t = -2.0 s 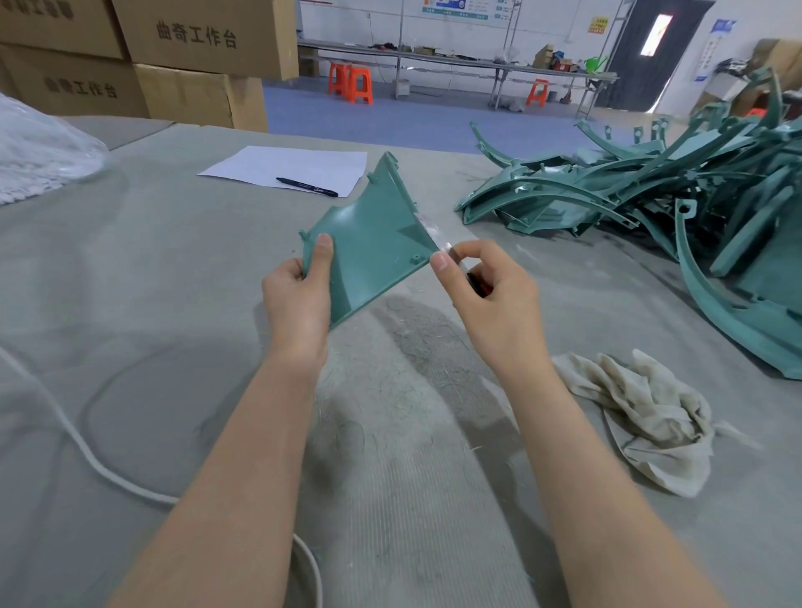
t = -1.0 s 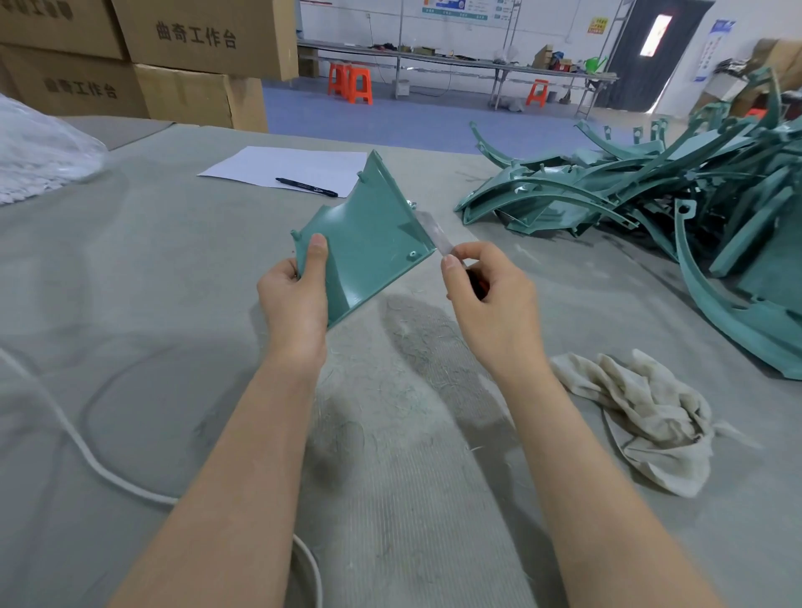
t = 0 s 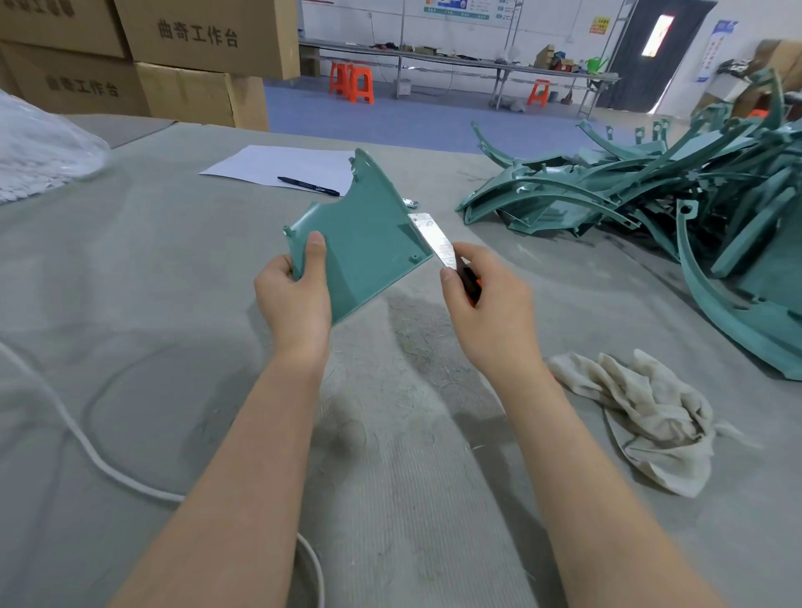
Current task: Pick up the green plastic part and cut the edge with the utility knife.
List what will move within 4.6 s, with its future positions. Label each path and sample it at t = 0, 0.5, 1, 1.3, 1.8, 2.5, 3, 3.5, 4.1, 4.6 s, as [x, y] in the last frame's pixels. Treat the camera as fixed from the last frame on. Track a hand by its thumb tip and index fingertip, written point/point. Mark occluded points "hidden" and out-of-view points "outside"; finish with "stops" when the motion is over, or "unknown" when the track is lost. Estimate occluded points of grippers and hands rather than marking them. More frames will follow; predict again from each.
green plastic panel with curved arm: [360, 241] [359, 242] [356, 242] [358, 247] [358, 250] [357, 244] [359, 251] [371, 260] [376, 242] [375, 240]
orange and black utility knife: [475, 291] [477, 295] [497, 286] [497, 301] [509, 322] [505, 337] [492, 295] [500, 288] stops
left hand: [313, 234]/[304, 279] [314, 236]/[299, 284] [310, 228]/[293, 275] [312, 226]/[291, 275] [316, 226]/[299, 265] [319, 225]/[291, 272] [312, 245]/[322, 268] [349, 259]/[361, 262] [349, 239]/[358, 228] [348, 237]/[359, 226]
right hand: [447, 266]/[440, 250] [449, 267]/[441, 260] [468, 263]/[464, 247] [459, 265]/[449, 282] [456, 283]/[464, 314] [444, 302]/[455, 334] [454, 281]/[456, 281] [472, 266]/[482, 279] [478, 256]/[478, 288] [479, 253]/[473, 284]

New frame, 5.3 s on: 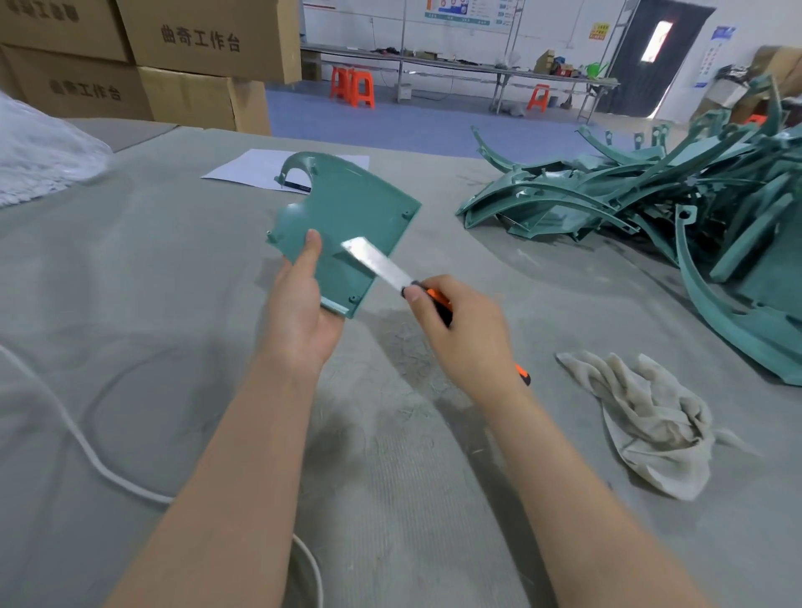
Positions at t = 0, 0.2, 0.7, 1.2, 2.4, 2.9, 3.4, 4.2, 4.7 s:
green plastic panel with curved arm: [348, 226] [358, 228] [355, 228] [329, 216] [323, 217] [365, 233] [396, 239] [401, 226] [413, 236]
orange and black utility knife: [445, 311] [492, 288] [481, 293] [420, 332] [432, 326] [452, 309] [472, 299] [465, 311] [507, 300]
left hand: [318, 233]/[332, 220] [329, 230]/[340, 214] [325, 230]/[338, 215] [305, 226]/[315, 213] [303, 229]/[323, 219] [368, 231]/[367, 227] [373, 223]/[386, 223] [377, 236]/[396, 224] [389, 237]/[407, 226]
right hand: [411, 284]/[413, 301] [467, 256]/[463, 276] [455, 261]/[454, 285] [376, 311]/[383, 316] [394, 310]/[399, 326] [404, 278]/[403, 287] [426, 270]/[427, 288] [406, 283]/[444, 258] [469, 255]/[478, 260]

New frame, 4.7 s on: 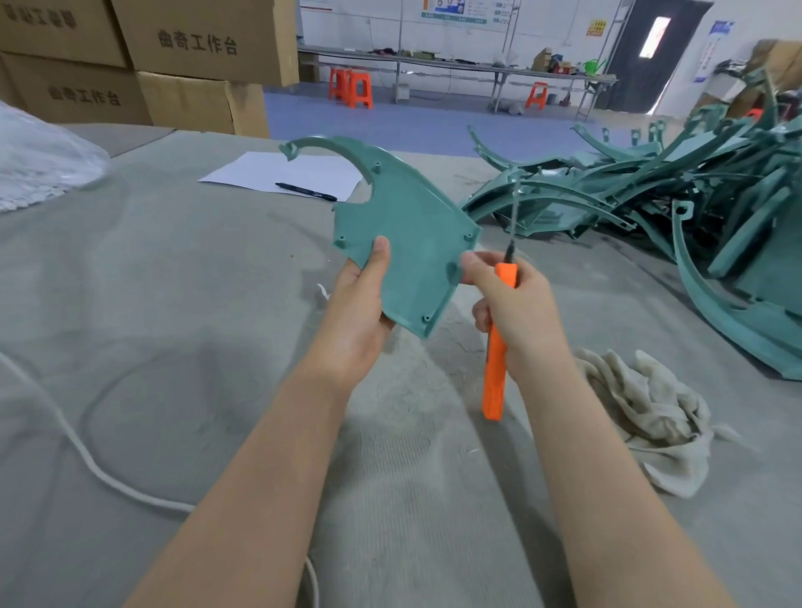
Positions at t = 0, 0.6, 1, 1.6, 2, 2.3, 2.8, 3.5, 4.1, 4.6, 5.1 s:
green plastic panel with curved arm: [407, 236] [427, 242] [439, 255] [395, 255] [375, 254] [384, 257] [389, 261] [370, 254] [364, 251] [378, 259] [377, 260]
orange and black utility knife: [503, 298] [465, 326] [480, 333] [478, 303] [515, 295] [501, 284] [482, 290] [452, 308] [486, 282] [488, 284] [482, 286]
left hand: [383, 237]/[401, 226] [427, 248]/[407, 264] [395, 248]/[401, 236] [380, 247]/[405, 245] [370, 254]/[374, 249] [375, 257]/[379, 254] [381, 257]/[386, 255] [360, 252]/[366, 253] [354, 252]/[353, 248] [368, 256]/[371, 253] [366, 255]/[369, 252]
right hand: [464, 254]/[473, 259] [432, 284]/[422, 288] [454, 290]/[461, 295] [441, 278]/[453, 274] [504, 230]/[483, 270] [477, 246]/[483, 291] [449, 257]/[458, 292] [410, 278]/[431, 315] [455, 251]/[458, 276] [458, 254]/[465, 277] [449, 258]/[455, 284]

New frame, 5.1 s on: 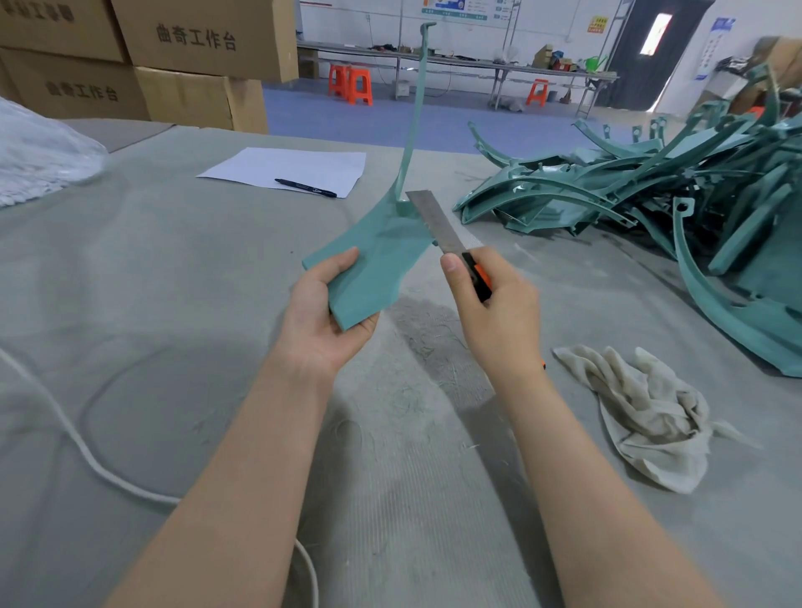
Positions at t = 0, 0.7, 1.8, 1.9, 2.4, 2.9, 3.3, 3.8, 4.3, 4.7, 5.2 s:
green plastic panel with curved arm: [376, 256] [358, 243] [339, 235] [340, 235] [340, 234] [342, 235] [341, 233] [330, 235] [334, 234] stops
orange and black utility knife: [481, 282] [444, 303] [434, 302] [433, 302] [441, 296] [437, 300] [441, 296] [412, 316] [434, 296] stops
left hand: [366, 251]/[368, 247] [346, 242]/[347, 244] [327, 238]/[331, 232] [328, 237]/[332, 232] [329, 240]/[332, 231] [331, 239]/[333, 230] [331, 240]/[335, 231] [330, 250]/[338, 233] [324, 239]/[328, 230] stops
right hand: [449, 253]/[455, 280] [401, 282]/[415, 309] [390, 276]/[403, 297] [390, 277]/[403, 298] [399, 271]/[409, 298] [392, 276]/[402, 301] [399, 270]/[406, 298] [364, 300]/[380, 317] [395, 271]/[405, 298] stops

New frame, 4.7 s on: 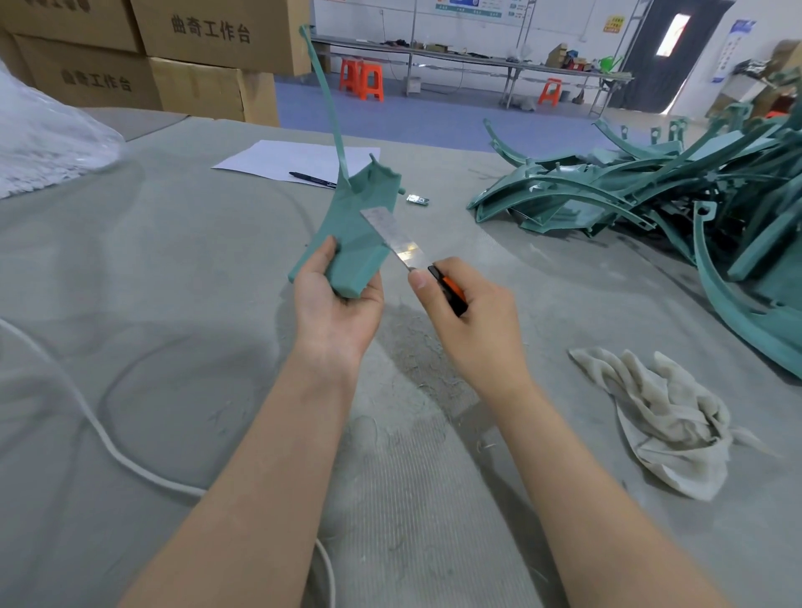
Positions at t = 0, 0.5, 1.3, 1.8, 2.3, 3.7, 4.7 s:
green plastic panel with curved arm: [355, 227] [357, 225] [348, 228] [352, 228] [342, 228] [399, 252] [391, 257]
orange and black utility knife: [454, 295] [453, 293] [444, 299] [431, 309] [451, 294] [534, 290] [526, 290]
left hand: [344, 232]/[347, 223] [346, 232]/[348, 223] [340, 235]/[346, 224] [349, 242]/[363, 221] [332, 236]/[336, 224] [369, 237]/[379, 233] [361, 247]/[373, 245]
right hand: [416, 269]/[427, 294] [415, 266]/[422, 294] [402, 273]/[409, 291] [388, 284]/[398, 302] [410, 268]/[417, 289] [485, 275]/[486, 259] [483, 266]/[486, 260]

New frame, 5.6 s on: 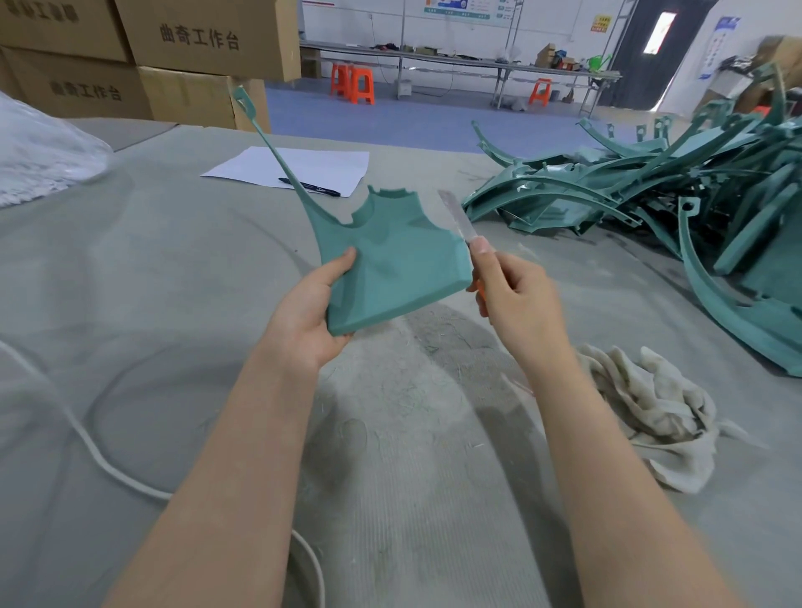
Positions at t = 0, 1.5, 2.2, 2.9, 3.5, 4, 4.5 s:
green plastic panel with curved arm: [391, 259] [382, 256] [367, 253] [372, 252] [385, 246] [390, 250] [383, 245]
orange and black utility knife: [487, 286] [480, 292] [460, 308] [496, 272] [511, 268] [508, 268] [428, 305]
left hand: [363, 253]/[375, 252] [358, 255]/[365, 261] [345, 258]/[351, 262] [353, 262]/[359, 264] [371, 256]/[374, 255] [374, 260]/[381, 256] [365, 263]/[378, 255]
right hand: [479, 236]/[471, 294] [467, 240]/[460, 296] [437, 261]/[442, 313] [465, 244]/[473, 279] [483, 235]/[488, 273] [479, 234]/[489, 274] [384, 287]/[411, 307]

